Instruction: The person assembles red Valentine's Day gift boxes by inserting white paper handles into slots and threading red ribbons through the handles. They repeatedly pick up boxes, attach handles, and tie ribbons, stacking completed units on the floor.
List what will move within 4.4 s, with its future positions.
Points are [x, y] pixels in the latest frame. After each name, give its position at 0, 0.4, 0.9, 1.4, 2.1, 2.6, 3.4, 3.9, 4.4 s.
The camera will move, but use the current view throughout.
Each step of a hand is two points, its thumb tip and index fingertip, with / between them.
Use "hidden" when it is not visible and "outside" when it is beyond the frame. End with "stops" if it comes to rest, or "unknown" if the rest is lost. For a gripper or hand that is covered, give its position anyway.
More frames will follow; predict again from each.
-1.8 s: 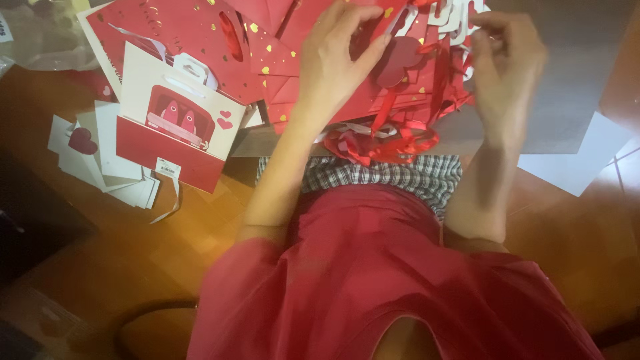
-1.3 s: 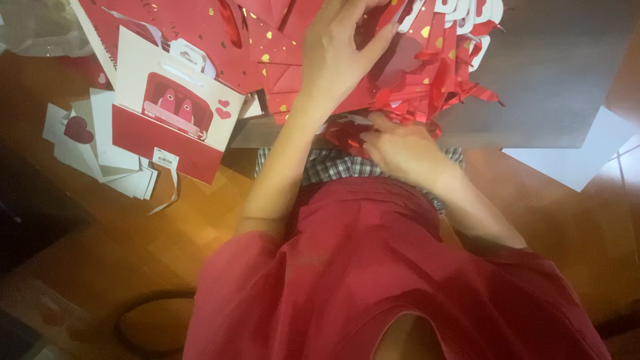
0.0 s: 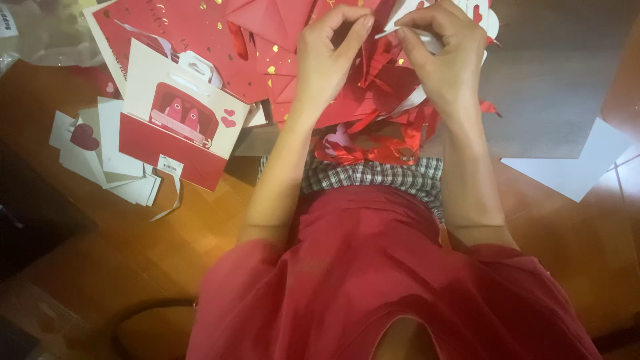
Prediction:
red gift bag with gold hearts: [305, 25] [306, 27] [304, 27] [304, 27] [305, 17] [304, 21] [301, 16] [307, 9] [311, 12]
left hand: [367, 20]/[369, 18] [368, 17]/[369, 2] [368, 19]/[364, 6] [370, 15]/[365, 2] [368, 15]/outside [368, 19]/[369, 4] [363, 7]/outside [364, 14]/[365, 5] [362, 34]/[368, 12]
right hand: [405, 32]/[406, 26] [399, 37]/[404, 31] [407, 55]/[414, 44] [400, 93]/[408, 92] [421, 37]/[416, 13] [390, 29]/[397, 16] [388, 47]/[394, 40] [392, 50]/[395, 41] [390, 42]/[392, 36]

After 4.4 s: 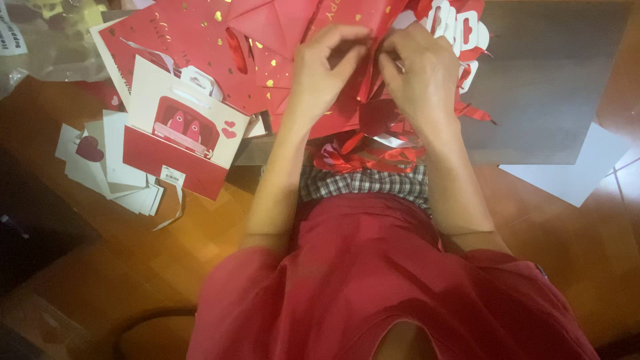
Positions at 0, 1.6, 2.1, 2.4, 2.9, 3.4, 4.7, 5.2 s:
red gift bag with gold hearts: [310, 30] [341, 45] [328, 45] [333, 40] [322, 36] [322, 45] [326, 49] [331, 44]
red ribbon: [370, 75] [393, 32] [399, 23] [402, 17] [408, 7] hidden [381, 40] [395, 41]
left hand: [359, 50]/[364, 29] outside [404, 3]/[399, 1] [445, 27]/[455, 14] [399, 7]/outside [392, 6]/outside outside [375, 38]/[379, 8]
right hand: [386, 56]/[387, 51] [416, 47]/[411, 41] [408, 54]/[406, 45] [392, 60]/[405, 33] [406, 53]/outside [412, 48]/[417, 1] outside/[435, 11] outside

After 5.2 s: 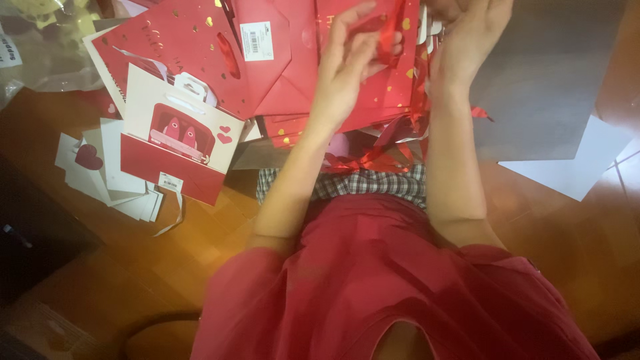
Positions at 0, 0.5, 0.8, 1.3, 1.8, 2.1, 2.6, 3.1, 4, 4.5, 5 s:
red gift bag with gold hearts: [325, 45] [331, 45] [333, 47] [336, 55] [320, 60] [345, 52] [192, 82] stops
red gift bag with gold hearts: hidden hidden hidden hidden hidden hidden [358, 35] [338, 37] [332, 38] [366, 49] [468, 61]
red ribbon: [388, 40] [400, 43] [396, 50] [391, 61] [383, 77] [418, 35] [255, 64] [242, 66] stops
left hand: [367, 37]/[370, 8] [398, 63]/[386, 17] [416, 67]/[395, 15] [386, 84]/[397, 29] [382, 85]/[383, 28] [402, 101]/[383, 42] [366, 115]/[367, 95] [415, 47]/outside [360, 46]/[350, 1] [353, 64]/[341, 19] [378, 214]/[375, 221]

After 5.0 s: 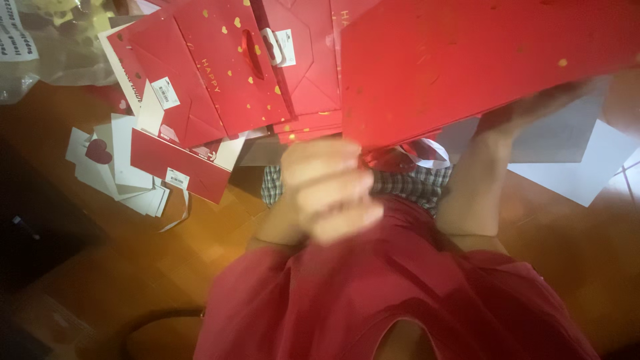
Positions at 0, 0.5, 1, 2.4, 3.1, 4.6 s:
red gift bag with gold hearts: [470, 60] [383, 37] [340, 49] [326, 43] stops
white ribbon: [432, 153] [432, 153] [432, 153] [432, 153] [420, 145] [403, 69]
left hand: [380, 200]/[378, 205] [424, 113]/[435, 114] [419, 40]/outside [392, 20]/[385, 9] [394, 21]/[387, 10] [380, 30]/[378, 21]
right hand: [546, 34]/[583, 19] [482, 24]/[474, 9] [468, 25]/outside [419, 143]/[427, 149] [377, 162]/[383, 154] [398, 21]/[402, 10]

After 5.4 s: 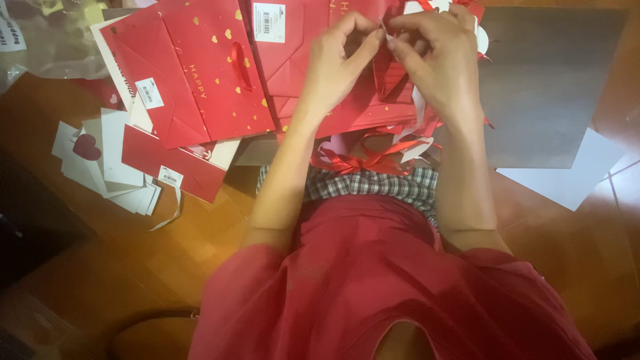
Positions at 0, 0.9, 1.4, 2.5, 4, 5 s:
white ribbon: [416, 92] [420, 109] [418, 61] [381, 31] [405, 47] [386, 59]
left hand: [379, 36]/[379, 35] [383, 35]/[374, 42] [390, 62]/[388, 47] outside [399, 19]/[399, 9] [392, 12]/[388, 6]
right hand: [397, 45]/[396, 34] [412, 54]/[403, 48] [411, 56]/[411, 51] [419, 57]/[405, 52] [406, 49]/[406, 37] [407, 55]/outside

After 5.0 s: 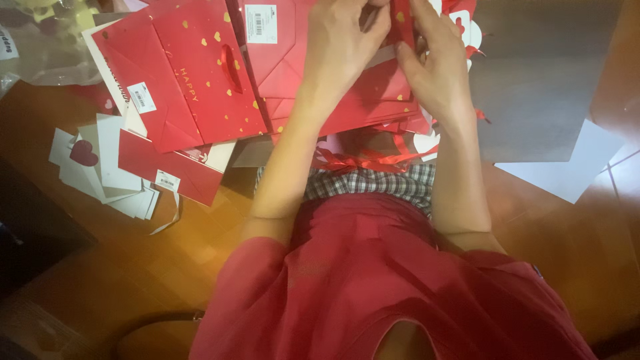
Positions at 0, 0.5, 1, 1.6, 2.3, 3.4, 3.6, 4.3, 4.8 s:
red gift bag with gold hearts: [325, 42] [327, 43] [331, 42] [330, 42] [331, 43] [328, 44] [332, 45] [329, 57] [359, 64]
white ribbon: [380, 55] [372, 64] [370, 39] [373, 55] [388, 32] [396, 25] [393, 28] [385, 39] [435, 15]
left hand: [385, 6]/[381, 0] [396, 4]/[395, 1] outside [384, 1]/[385, 8] outside/[378, 11] [385, 46]/outside [393, 64]/[408, 5] [393, 54]/outside [444, 73]/[467, 13]
right hand: [402, 50]/outside [422, 13]/[412, 2] outside [427, 8]/outside outside/[446, 3] [410, 82]/[403, 84] [411, 64]/[400, 59] [385, 105]/[396, 30] [457, 61]/[459, 31]

